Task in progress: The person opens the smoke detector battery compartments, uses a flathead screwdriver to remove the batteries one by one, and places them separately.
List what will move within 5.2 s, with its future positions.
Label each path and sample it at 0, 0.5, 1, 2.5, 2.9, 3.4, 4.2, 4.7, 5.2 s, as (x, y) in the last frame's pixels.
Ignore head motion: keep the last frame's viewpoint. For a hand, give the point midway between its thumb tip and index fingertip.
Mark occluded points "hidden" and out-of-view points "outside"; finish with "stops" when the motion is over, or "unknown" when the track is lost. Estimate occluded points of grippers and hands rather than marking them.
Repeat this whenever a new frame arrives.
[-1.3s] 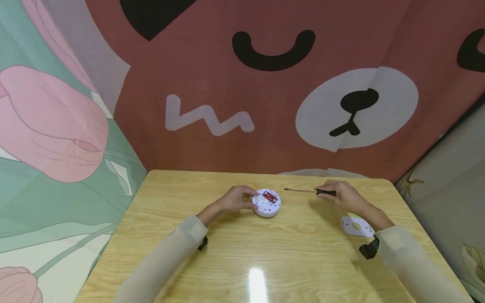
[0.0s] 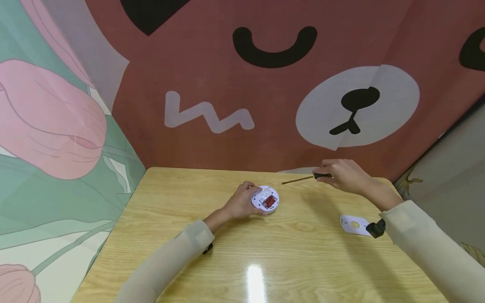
black-handled flathead screwdriver: (308, 178) (303, 180) (297, 188) (285, 193) (286, 193) (291, 192) (300, 200) (300, 203) (300, 205)
right hand: (318, 178) (314, 180) (307, 187) (297, 186) (297, 184) (304, 190) (310, 202) (308, 205) (307, 206)

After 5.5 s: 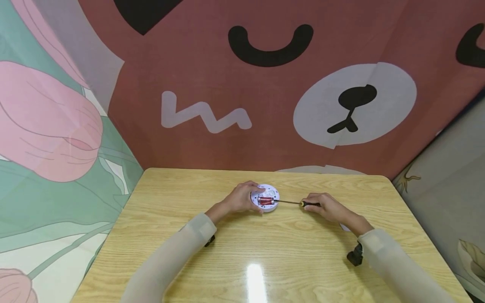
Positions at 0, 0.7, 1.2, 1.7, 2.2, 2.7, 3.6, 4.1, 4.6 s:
black-handled flathead screwdriver: (298, 203) (298, 202) (299, 202) (301, 199) (307, 192) (311, 183) (312, 175) (313, 177) (317, 175)
right hand: (305, 204) (306, 204) (306, 204) (308, 201) (314, 193) (319, 185) (322, 178) stops

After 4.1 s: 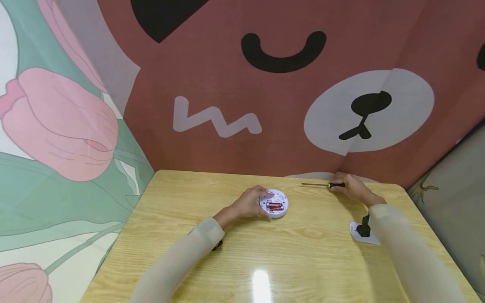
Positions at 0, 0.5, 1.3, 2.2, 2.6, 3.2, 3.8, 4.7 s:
black-handled flathead screwdriver: (324, 184) (329, 182) (333, 185) (337, 188) stops
right hand: (332, 186) (336, 185) (336, 186) (340, 185) (336, 186) (330, 189) (321, 191) (305, 197)

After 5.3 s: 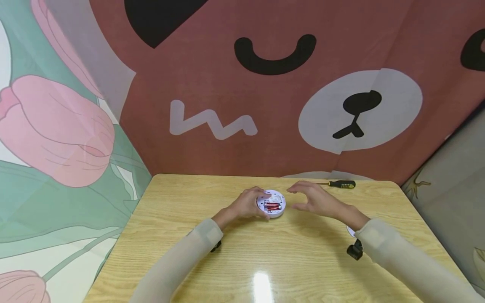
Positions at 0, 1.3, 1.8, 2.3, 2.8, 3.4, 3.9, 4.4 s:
red battery: (273, 208) (273, 208) (274, 206) (276, 207) (278, 207) (281, 207) (283, 206) (287, 204)
right hand: (291, 200) (276, 209) (275, 208) (275, 210) (278, 210) (279, 209) (280, 209) (283, 206)

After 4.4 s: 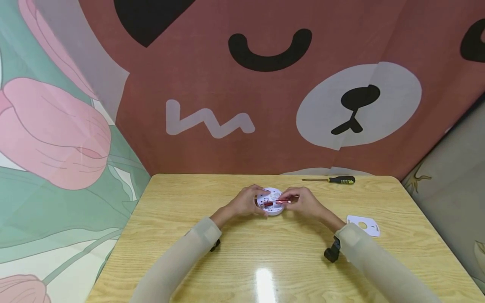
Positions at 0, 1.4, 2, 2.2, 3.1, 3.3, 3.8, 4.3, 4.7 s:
red battery: (286, 201) (309, 193) (324, 189) (328, 188) (348, 187) (349, 187) (353, 190) stops
right hand: (282, 204) (308, 194) (323, 190) (327, 189) (347, 188) (349, 188) (351, 193) stops

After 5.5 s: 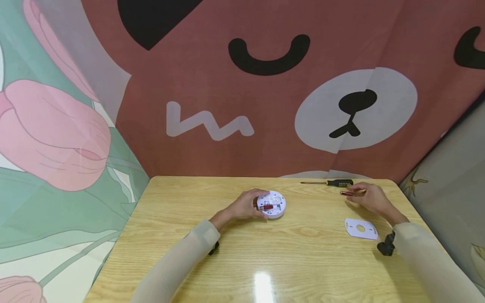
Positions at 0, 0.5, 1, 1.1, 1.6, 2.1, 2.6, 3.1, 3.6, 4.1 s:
right hand: (349, 194) (340, 191) (327, 191) (323, 192) (307, 196) (296, 199) (286, 202) (277, 205) (271, 206) (267, 208)

